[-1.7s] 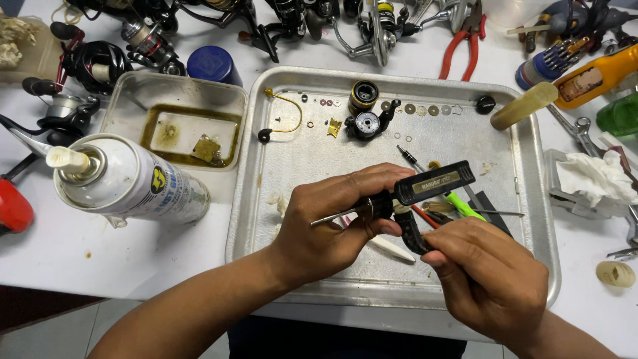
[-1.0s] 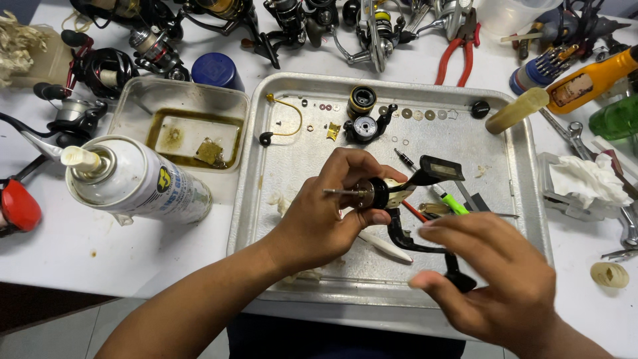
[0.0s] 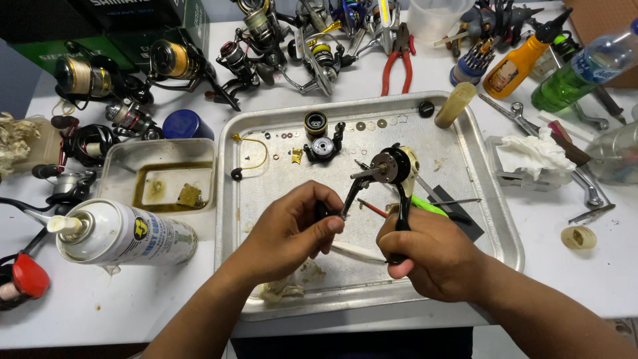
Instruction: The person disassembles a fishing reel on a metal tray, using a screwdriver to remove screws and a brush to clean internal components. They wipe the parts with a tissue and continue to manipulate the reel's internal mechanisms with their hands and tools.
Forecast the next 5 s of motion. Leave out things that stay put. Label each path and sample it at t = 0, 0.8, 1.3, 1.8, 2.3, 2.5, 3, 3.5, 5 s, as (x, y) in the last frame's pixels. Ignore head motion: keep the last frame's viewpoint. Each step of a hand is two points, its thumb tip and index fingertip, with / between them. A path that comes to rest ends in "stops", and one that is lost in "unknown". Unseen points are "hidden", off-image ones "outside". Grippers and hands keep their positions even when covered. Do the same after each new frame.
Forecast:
cream and black fishing reel body with crank handle: (395, 166) (352, 195) (315, 214) (311, 240) (312, 232) (310, 229) (310, 231) (315, 232) (335, 235)
small gold screw cap: (386, 172) (386, 172) (386, 172) (393, 169) (400, 165) (403, 164) (428, 142) (426, 173) (359, 229)
left hand: (341, 222)/(338, 214) (326, 224)/(346, 209) (308, 196)/(318, 188) (307, 229)/(320, 216) (309, 241)/(323, 216) (313, 251)/(328, 216) (312, 252)/(326, 218) (320, 252)/(330, 217) (350, 259)/(346, 217)
right hand: (398, 266)/(388, 257) (346, 306)/(343, 292) (351, 272)/(329, 232) (406, 180)/(379, 167) (400, 169)/(396, 161) (407, 160)/(406, 153) (420, 149)/(422, 138) (432, 182)/(432, 164) (382, 248)/(367, 239)

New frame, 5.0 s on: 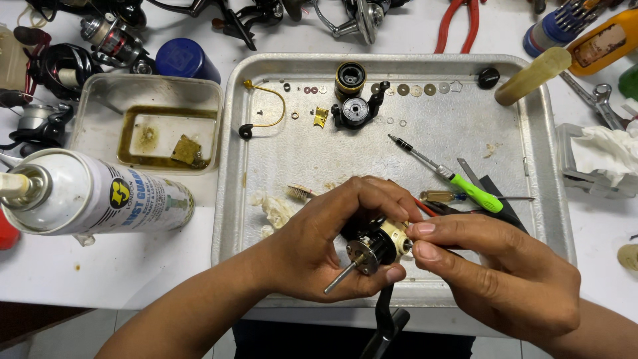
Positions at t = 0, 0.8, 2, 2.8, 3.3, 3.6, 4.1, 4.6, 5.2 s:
cream and black fishing reel body with crank handle: (384, 241) (384, 231) (392, 219) (387, 220) (383, 214) (388, 224) (385, 221) (386, 222) (387, 227)
small gold screw cap: (411, 232) (420, 225) (429, 215) (420, 209) (417, 206) (418, 214) (420, 212) (419, 213) (420, 222)
left hand: (401, 277)/(403, 220) (401, 251)/(399, 208) (394, 215)/(407, 186) (390, 210)/(405, 187) (391, 212)/(398, 182) (392, 215)/(403, 194) (390, 216)/(400, 190) (380, 210)/(401, 190) (387, 215)/(404, 197)
right hand: (438, 261)/(421, 247) (419, 237)/(427, 212) (427, 213)/(428, 202) (424, 198)/(420, 218) (420, 212)/(422, 195) (424, 208)/(423, 214) (420, 221)/(423, 200) (438, 223)/(426, 194) (428, 208)/(426, 220)

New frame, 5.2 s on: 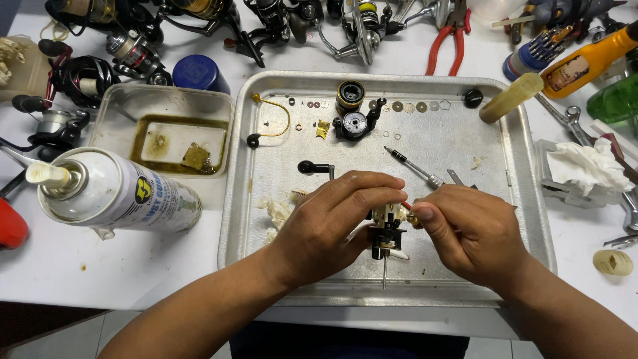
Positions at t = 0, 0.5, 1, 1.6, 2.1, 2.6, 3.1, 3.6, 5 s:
left hand: (385, 214)/(400, 196) (390, 214)/(397, 190) (383, 213)/(396, 189) (389, 216)/(396, 190) (390, 218)/(399, 196) (391, 219)/(399, 195) (397, 229)/(400, 198) (394, 228)/(402, 200) (398, 234)/(402, 198)
right hand: (421, 209)/(419, 222) (415, 218)/(415, 205) (426, 220)/(423, 196) (421, 218)/(419, 198) (423, 217)/(412, 214) stops

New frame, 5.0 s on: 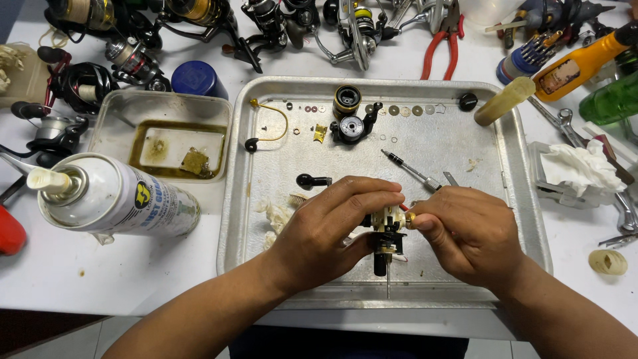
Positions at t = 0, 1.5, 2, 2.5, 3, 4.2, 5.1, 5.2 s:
right hand: (419, 221)/(410, 219) (428, 219)/(417, 223) (417, 223)/(415, 225) (414, 222)/(411, 220) (412, 227)/(411, 212) (414, 232)/(412, 211) (416, 240)/(404, 210) (413, 237)/(402, 207)

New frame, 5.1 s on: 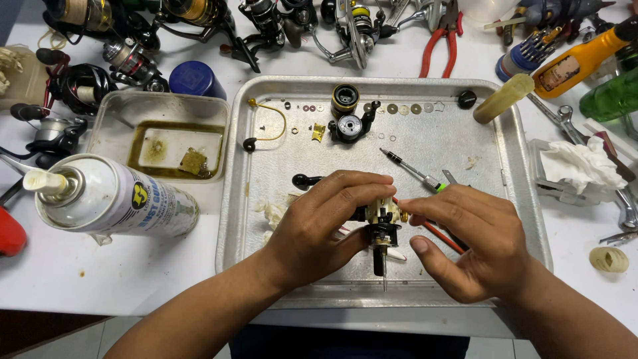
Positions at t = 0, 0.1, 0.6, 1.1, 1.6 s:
right hand: (413, 238)/(401, 208) (411, 236)/(400, 205) (416, 241)/(402, 221) (408, 234)/(399, 218) (419, 230)/(402, 206)

